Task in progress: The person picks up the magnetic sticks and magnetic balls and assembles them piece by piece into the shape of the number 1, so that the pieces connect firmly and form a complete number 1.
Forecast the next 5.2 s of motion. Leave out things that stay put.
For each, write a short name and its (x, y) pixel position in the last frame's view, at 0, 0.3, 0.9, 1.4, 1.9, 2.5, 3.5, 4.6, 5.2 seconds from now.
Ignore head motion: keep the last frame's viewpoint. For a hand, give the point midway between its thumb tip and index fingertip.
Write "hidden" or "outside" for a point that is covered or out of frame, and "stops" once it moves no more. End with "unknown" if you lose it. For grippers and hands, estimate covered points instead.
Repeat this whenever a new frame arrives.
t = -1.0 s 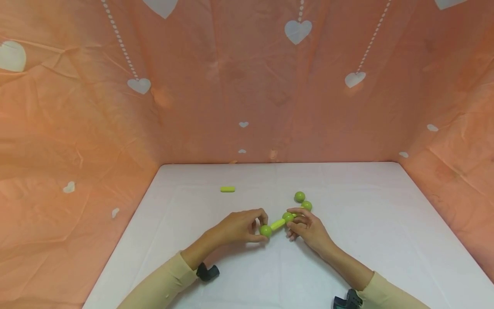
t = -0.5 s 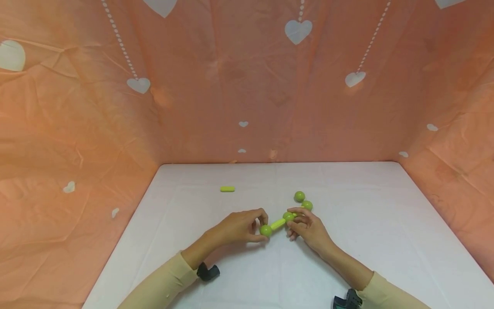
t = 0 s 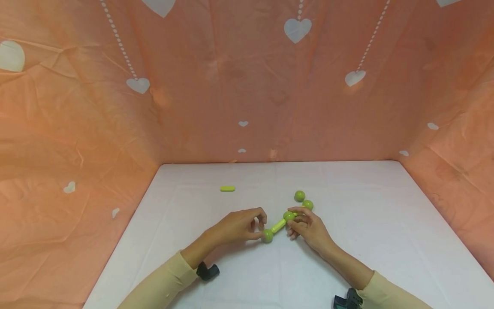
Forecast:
lime green magnetic stick: (228, 189) (228, 189) (228, 189) (228, 189) (228, 189) (228, 188) (232, 194) (240, 212) (243, 221)
left hand: (262, 232) (259, 228) (242, 206) (231, 192) (229, 188) (227, 189) (232, 197) (239, 215) (242, 224)

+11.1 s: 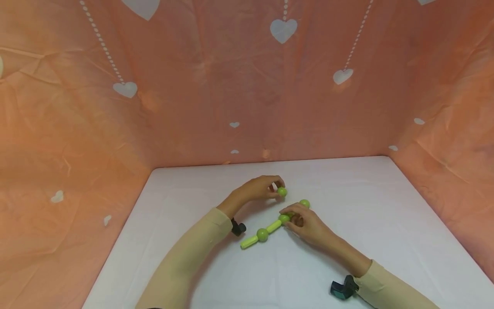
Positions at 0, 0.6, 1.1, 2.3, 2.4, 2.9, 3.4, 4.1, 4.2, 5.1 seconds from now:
green magnetic ball: (282, 191) (263, 195) (248, 204) (228, 234) (228, 236) (229, 242) (231, 247) stops
left hand: (279, 193) (260, 196) (245, 206) (225, 236) (226, 238) (226, 245) (228, 249) stops
right hand: (280, 220) (277, 221) (270, 222) (247, 236) (246, 237) (247, 238) (246, 238) (246, 238) (246, 238) (256, 231)

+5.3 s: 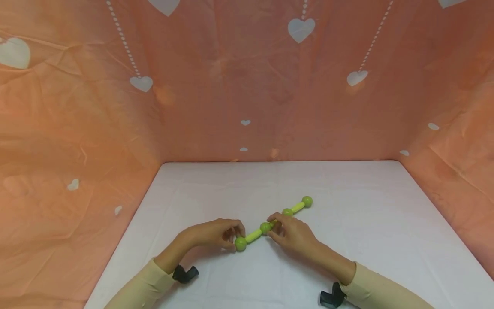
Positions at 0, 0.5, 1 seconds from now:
green magnetic ball-and-stick chain: (287, 213) (286, 209) (282, 204)
lime green magnetic stick: (253, 236) (258, 238) (265, 237)
green magnetic ball: (240, 244) (247, 249) (258, 251)
left hand: (237, 245) (243, 249) (253, 252)

